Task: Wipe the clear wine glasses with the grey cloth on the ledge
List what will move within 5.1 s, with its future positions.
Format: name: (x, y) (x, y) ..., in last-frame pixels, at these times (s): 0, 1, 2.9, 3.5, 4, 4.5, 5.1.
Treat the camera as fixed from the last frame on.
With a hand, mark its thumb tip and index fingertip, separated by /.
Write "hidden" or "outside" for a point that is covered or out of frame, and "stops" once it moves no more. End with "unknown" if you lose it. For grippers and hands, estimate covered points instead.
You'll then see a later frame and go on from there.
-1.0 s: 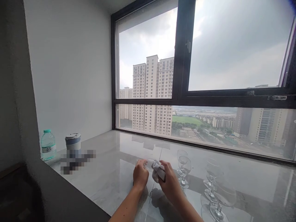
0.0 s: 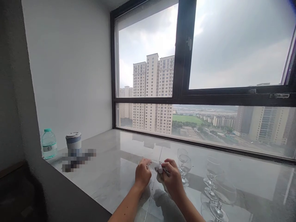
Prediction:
grey cloth: (161, 171) (160, 172) (188, 210) outside outside (265, 205) (254, 202)
clear wine glass: (155, 166) (156, 168) (150, 160) (154, 163) (168, 174) (189, 184) (145, 154)
left hand: (146, 167)/(153, 162) (147, 169)/(154, 164) (150, 168)/(152, 166) (156, 169)/(155, 169) (167, 181)/(167, 184) (186, 193)/(187, 194) (145, 161)/(145, 163)
right hand: (163, 169)/(161, 168) (162, 169)/(166, 161) (189, 213)/(174, 179) unknown

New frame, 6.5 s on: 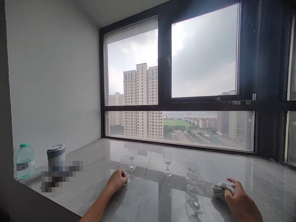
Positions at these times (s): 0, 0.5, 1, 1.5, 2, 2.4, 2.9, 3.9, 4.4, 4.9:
clear wine glass: (167, 163) (167, 163) (168, 162) (157, 171) (117, 178) (117, 174) stops
clear wine glass: (197, 194) (197, 194) (197, 194) (197, 194) (197, 194) (197, 194) (196, 192) (144, 159) stops
left hand: (126, 178)/(126, 180) (127, 176)/(123, 177) (171, 190)/(170, 178) (163, 201)/(165, 190) (115, 212)/(122, 200) (117, 199)/(121, 193) outside/(195, 214) (148, 180)/(147, 172) (160, 192)/(161, 183) (200, 212)/(198, 199)

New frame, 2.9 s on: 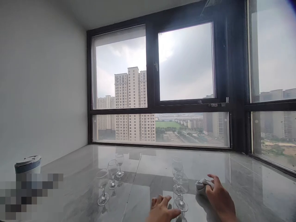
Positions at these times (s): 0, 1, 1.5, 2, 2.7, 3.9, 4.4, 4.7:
grey cloth: (203, 187) (204, 185) (203, 186) (204, 186) (204, 187) (207, 201) (205, 200) (203, 200)
clear wine glass: (181, 192) (132, 164) stops
clear wine glass: (179, 178) (179, 178) (179, 178) (176, 176) (129, 172) stops
clear wine glass: (177, 168) (177, 168) (177, 168) (177, 168) (177, 168) (179, 168) (147, 184) (127, 184)
left hand: outside/(181, 214) (136, 185)/(136, 177) (148, 196)/(149, 187) (185, 211)/(184, 198) (134, 197)/(134, 185) (186, 190)/(184, 179) (152, 220)/(154, 203) (130, 215)/(133, 198)
right hand: (211, 183)/(208, 176) (210, 183)/(208, 175) (210, 183)/(208, 175) (211, 184)/(208, 176) (210, 183)/(208, 175) (213, 192)/(204, 178) (212, 191)/(203, 180) (210, 191)/(202, 181)

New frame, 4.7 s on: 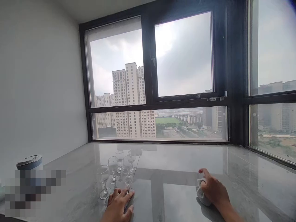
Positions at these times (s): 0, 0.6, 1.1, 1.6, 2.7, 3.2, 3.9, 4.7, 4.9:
grey cloth: (202, 191) (176, 180) (182, 182) (178, 176) (163, 168) (164, 168) (160, 169) stops
clear wine glass: (128, 179) (123, 181) (123, 187) (153, 176) (159, 179) (159, 177) stops
left hand: (132, 207)/(135, 192) (127, 200)/(131, 194) (127, 195)/(122, 208) (146, 183)/(147, 180) (153, 186)/(156, 184) (152, 184)/(154, 180) stops
right hand: (208, 182)/(201, 174) (178, 170)/(170, 164) (179, 174)/(171, 169) (177, 170)/(171, 164) (169, 166)/(171, 156) (169, 168)/(168, 159) (167, 172)/(163, 160) (165, 169)/(168, 156) (166, 169)/(166, 159)

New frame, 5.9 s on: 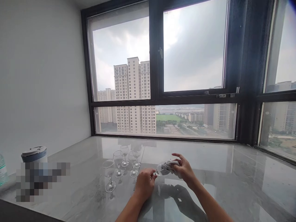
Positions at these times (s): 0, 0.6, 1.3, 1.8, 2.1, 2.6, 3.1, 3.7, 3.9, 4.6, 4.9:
grey cloth: (170, 168) (167, 192) (167, 192) (167, 192) (167, 192) (167, 192) (167, 192) (167, 192) (167, 192) (163, 184) (168, 171)
clear wine glass: (134, 163) (134, 163) (134, 163) (134, 163) (134, 163) (133, 161) (135, 159) (139, 159) (140, 159) (148, 160) (155, 165)
clear wine glass: (162, 170) (155, 162) (162, 165) (186, 163) (185, 162) (187, 161) (187, 161) (186, 160) (187, 159) (185, 156) (185, 156)
left hand: (154, 176)/(157, 174) (154, 169)/(156, 171) (163, 185)/(162, 174) (149, 171)/(150, 177) (135, 163)/(133, 164) (136, 163)/(129, 160) (137, 165)/(135, 163) (141, 165)/(139, 162) (142, 165)/(140, 162) (147, 165)/(146, 163) (152, 171)/(152, 168)
right hand: (171, 164)/(172, 155) (165, 169)/(164, 159) (166, 166)/(168, 152) (181, 154)/(192, 150) (182, 154)/(193, 151) (184, 154)/(195, 151) (183, 154)/(194, 152) (184, 154)/(193, 153) (185, 155)/(192, 154) (171, 189)/(161, 166) (170, 173)/(167, 155)

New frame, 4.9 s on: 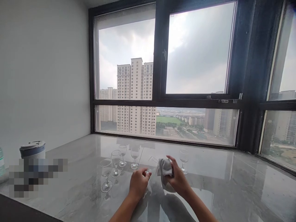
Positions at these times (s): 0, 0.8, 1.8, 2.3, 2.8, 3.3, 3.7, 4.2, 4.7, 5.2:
grey cloth: (166, 173) (169, 174) (169, 165) (170, 172) (166, 169) (168, 173) (167, 172) (166, 179) stops
clear wine glass: (153, 166) (154, 165) (155, 171) (155, 168) (156, 172) stops
left hand: (150, 172)/(149, 169) (152, 173)/(152, 173) (147, 175)/(150, 175) (148, 175)/(150, 175) (149, 177)/(152, 176) (149, 176)/(152, 177) (151, 177)/(154, 177) (151, 176)/(153, 175) stops
right hand: (168, 175)/(166, 157) (171, 173)/(171, 156) (175, 167)/(173, 154) (173, 173)/(167, 159) (169, 176)/(167, 155) (167, 165)/(167, 156) (168, 170)/(173, 153) (167, 172)/(168, 158) (167, 170)/(165, 162) (165, 168)/(167, 157)

